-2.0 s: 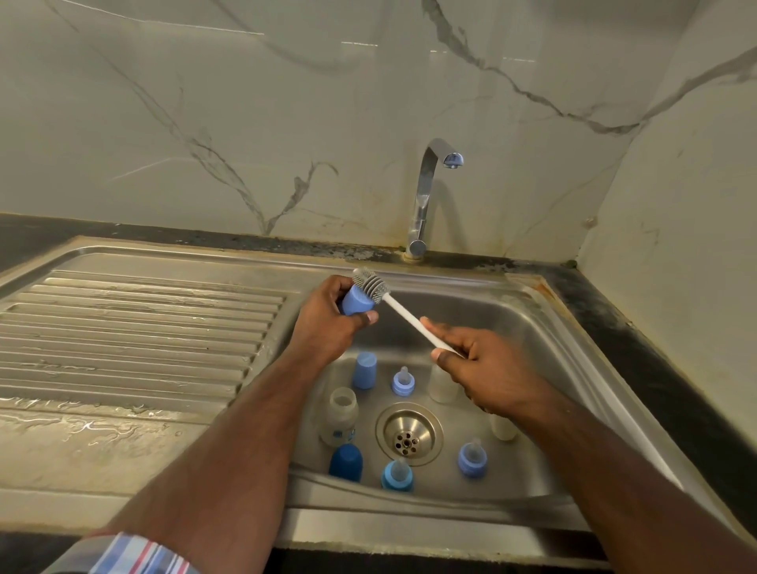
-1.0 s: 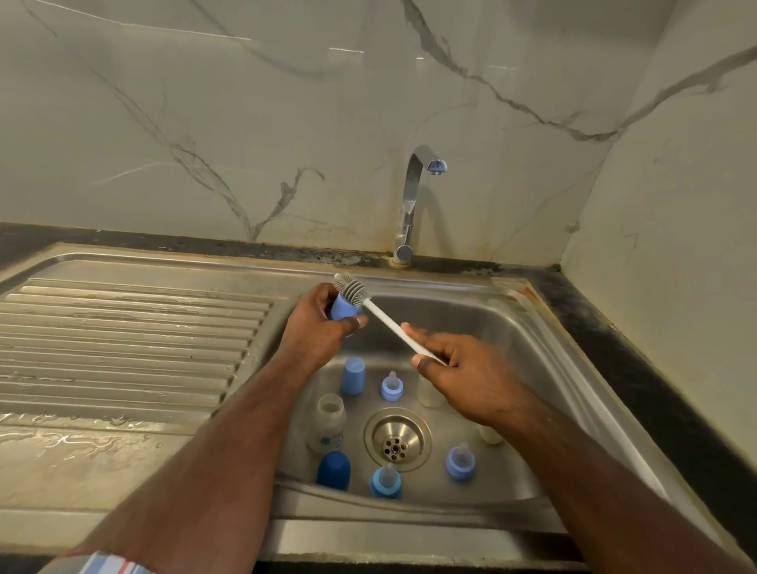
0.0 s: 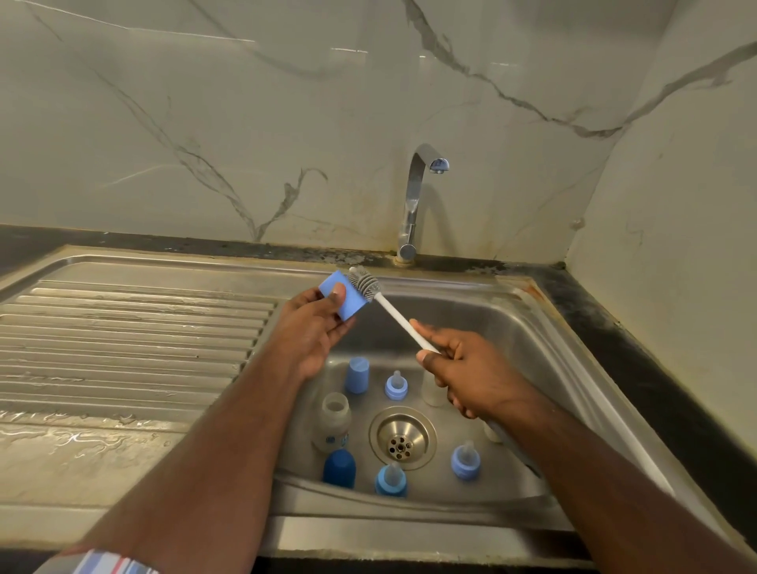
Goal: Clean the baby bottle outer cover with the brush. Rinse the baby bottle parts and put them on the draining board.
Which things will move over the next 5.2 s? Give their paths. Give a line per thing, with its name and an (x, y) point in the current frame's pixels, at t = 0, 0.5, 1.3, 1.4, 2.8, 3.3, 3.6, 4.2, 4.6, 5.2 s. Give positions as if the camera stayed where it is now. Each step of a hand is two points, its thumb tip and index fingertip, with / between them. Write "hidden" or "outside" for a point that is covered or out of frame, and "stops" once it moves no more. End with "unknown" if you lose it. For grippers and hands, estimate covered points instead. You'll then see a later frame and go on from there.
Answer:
light blue bottle cover: (343, 296) (351, 299) (352, 299) (348, 297) (348, 300) (334, 294) (344, 311) (443, 383) (506, 407) (465, 404)
white and grey bottle brush: (416, 335) (415, 335) (421, 334) (425, 332) (410, 347) (424, 362) (447, 354) (555, 349) (683, 404) (693, 403)
left hand: (342, 289)/(346, 289) (347, 291)/(352, 293) (342, 288)/(352, 292) (336, 285)/(348, 292) (342, 293)/(348, 296) (334, 285)/(334, 287) (343, 295)/(335, 298) (443, 369)/(424, 344) (499, 391)/(482, 360) (462, 400)/(450, 364)
right hand: (424, 348)/(411, 314) (420, 347)/(408, 311) (423, 348)/(412, 315) (425, 342)/(418, 308) (418, 352)/(401, 327) (430, 365)/(409, 342) (453, 362)/(437, 335) (548, 355)/(543, 333) (684, 421)/(677, 414) (619, 401)/(603, 379)

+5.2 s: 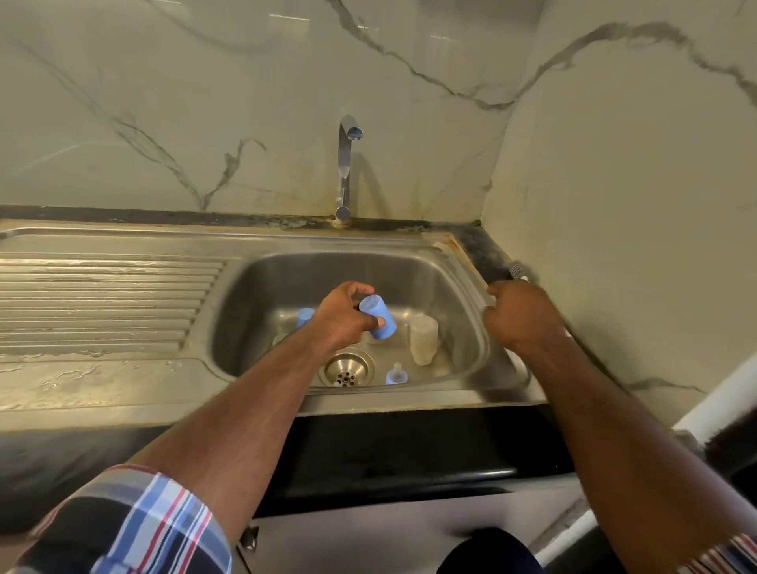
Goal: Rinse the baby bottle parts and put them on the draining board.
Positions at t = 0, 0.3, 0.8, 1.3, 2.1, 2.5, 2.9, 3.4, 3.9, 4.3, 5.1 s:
light blue bottle cover: (377, 316) (382, 316) (407, 342) (411, 367) (409, 355) stops
plain translucent baby bottle: (374, 325) (374, 325) (374, 325) (374, 325) (374, 325) (370, 315) (372, 314) (343, 267) (346, 239) (350, 236) (339, 242)
left hand: (381, 321)/(373, 296) (388, 329)/(382, 302) (377, 330)/(375, 304) (325, 307)/(325, 295) (352, 238)/(353, 202) (351, 224)/(348, 203) (350, 221)/(344, 199) (335, 226)/(344, 231) (329, 244)/(335, 250) (335, 241)/(346, 251) (331, 251)/(332, 241)
right hand: (494, 310)/(487, 298) (377, 315)/(380, 289) (406, 343)/(410, 336) (423, 364)/(423, 354) (365, 276)/(372, 273) (367, 320)/(375, 303) (367, 306)/(374, 298) (331, 253)/(344, 243) (342, 227)/(355, 214) (349, 216)/(353, 206) (332, 222)/(333, 223)

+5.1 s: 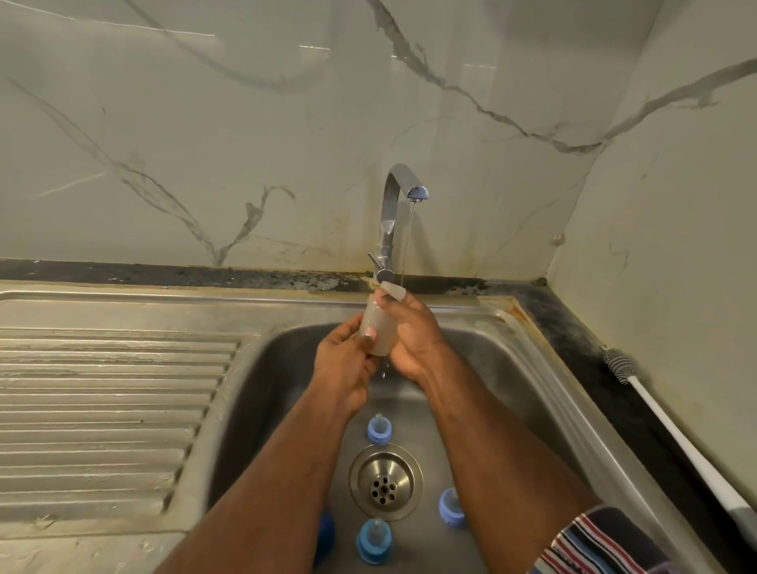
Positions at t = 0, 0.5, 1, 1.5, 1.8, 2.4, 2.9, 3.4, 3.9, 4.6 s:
plain translucent baby bottle: (382, 320) (394, 304) (386, 315) (397, 345) (382, 316) (395, 327) (395, 327) (394, 316) (389, 345) (366, 333)
left hand: (374, 333)/(374, 319) (366, 324)/(374, 331) (363, 327)/(371, 336) (372, 329)/(381, 312) (382, 330)/(381, 301) (395, 340)/(394, 301) (385, 321)/(384, 310) (377, 326)/(377, 299) (365, 329)/(363, 306) (369, 351)/(363, 311)
right hand: (375, 296)/(375, 293) (378, 291)/(395, 278) (371, 305)/(390, 292) (373, 321)/(386, 308) (392, 280)/(386, 288) (374, 313)/(389, 290) (384, 321)/(396, 308) (377, 312)/(401, 288) (374, 328)/(391, 298) (375, 436)/(367, 404)

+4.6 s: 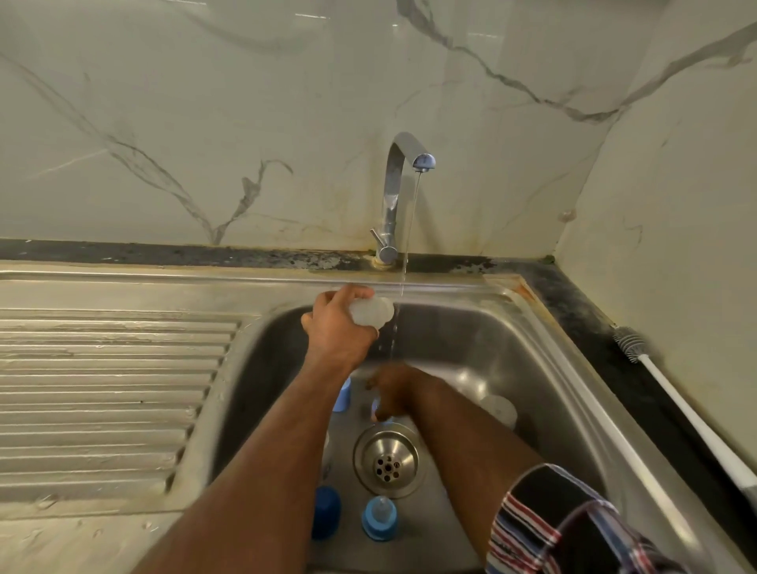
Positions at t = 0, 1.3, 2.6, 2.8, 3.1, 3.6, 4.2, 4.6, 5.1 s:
plain translucent baby bottle: (369, 312) (355, 308) (377, 310) (376, 312) (352, 297) (333, 290) (264, 298) (60, 276) (16, 301)
light blue ring with nipple: (378, 408) (394, 305) (410, 315) (407, 310) (406, 286) (398, 290) (328, 327) (126, 304) (70, 328)
left hand: (372, 330)/(366, 290) (348, 295)/(333, 292) (387, 326)/(374, 293) (389, 322)/(362, 300) (365, 302)/(332, 278) (350, 290)/(301, 266) (272, 312)/(233, 274) (60, 295)/(14, 247) (10, 314)/outside
right hand: (379, 416)/(371, 384) (404, 293)/(389, 297) (401, 296)/(397, 288) (395, 291)/(398, 284) (377, 278)/(402, 275) (373, 297)/(397, 290) (326, 342)/(325, 320) (117, 323)/(136, 294) (54, 334)/(70, 308)

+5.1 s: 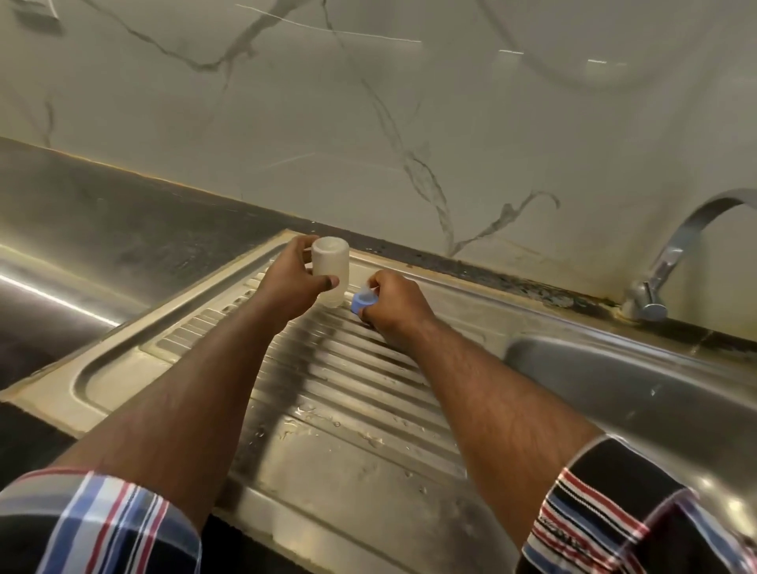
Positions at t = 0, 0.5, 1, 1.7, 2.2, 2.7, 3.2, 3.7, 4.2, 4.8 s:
light blue bottle cover: (548, 438) (548, 438) (548, 438) (653, 363) (662, 360) (691, 359) (675, 373) (669, 362) (650, 360) (668, 366)
left hand: (338, 281)/(320, 242) (344, 287)/(313, 234) (446, 312)/(443, 278) (630, 370)/(599, 346) (677, 376)/(669, 360) (703, 379)/(713, 349) (666, 363)/(687, 363) (659, 364)/(670, 362) (645, 358)/(640, 351) (657, 363)/(663, 352)
right hand: (360, 304)/(368, 286) (372, 314)/(381, 279) (568, 358)/(567, 361) (678, 352)/(666, 365) (690, 365)/(674, 379) (723, 353)/(689, 352) (690, 364)/(678, 349) (689, 344)/(676, 342) (673, 356)/(665, 343) (676, 398)/(653, 372)

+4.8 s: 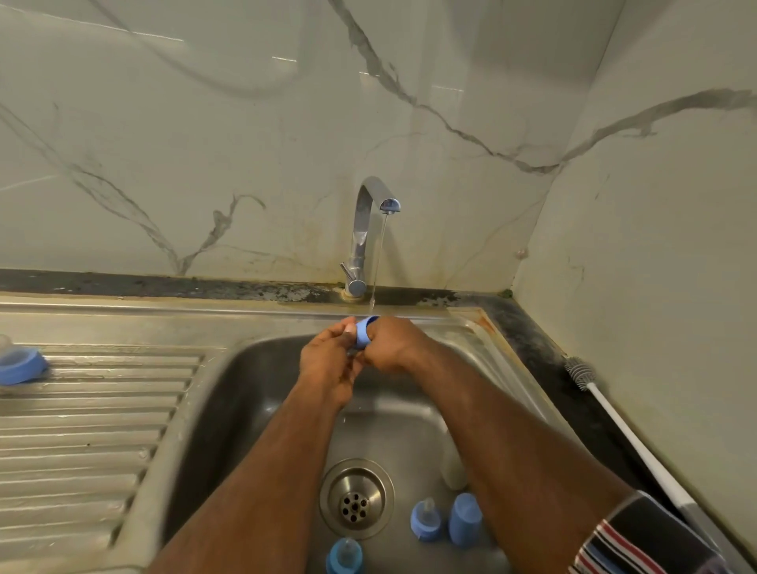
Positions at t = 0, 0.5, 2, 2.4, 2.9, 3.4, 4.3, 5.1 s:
light blue bottle cover: (365, 331) (363, 325) (352, 334) (286, 325) (90, 359) (89, 352) stops
clear baby bottle with blue print: (273, 496) (273, 496) (273, 496) (273, 496) (273, 496) (270, 490) (367, 348) (362, 336)
left hand: (352, 332)/(356, 321) (354, 337)/(357, 323) (364, 348)/(358, 322) (294, 336)/(285, 302) (99, 368)/(82, 338) (105, 344)/(80, 305) (354, 367)/(328, 337) (340, 358)/(324, 338)
right hand: (368, 357)/(359, 339) (356, 326)/(363, 331) (369, 341)/(356, 322) (340, 355)/(333, 342) (283, 445)/(285, 411) (274, 494)/(270, 453) (361, 336)/(374, 319) (359, 318)/(374, 301)

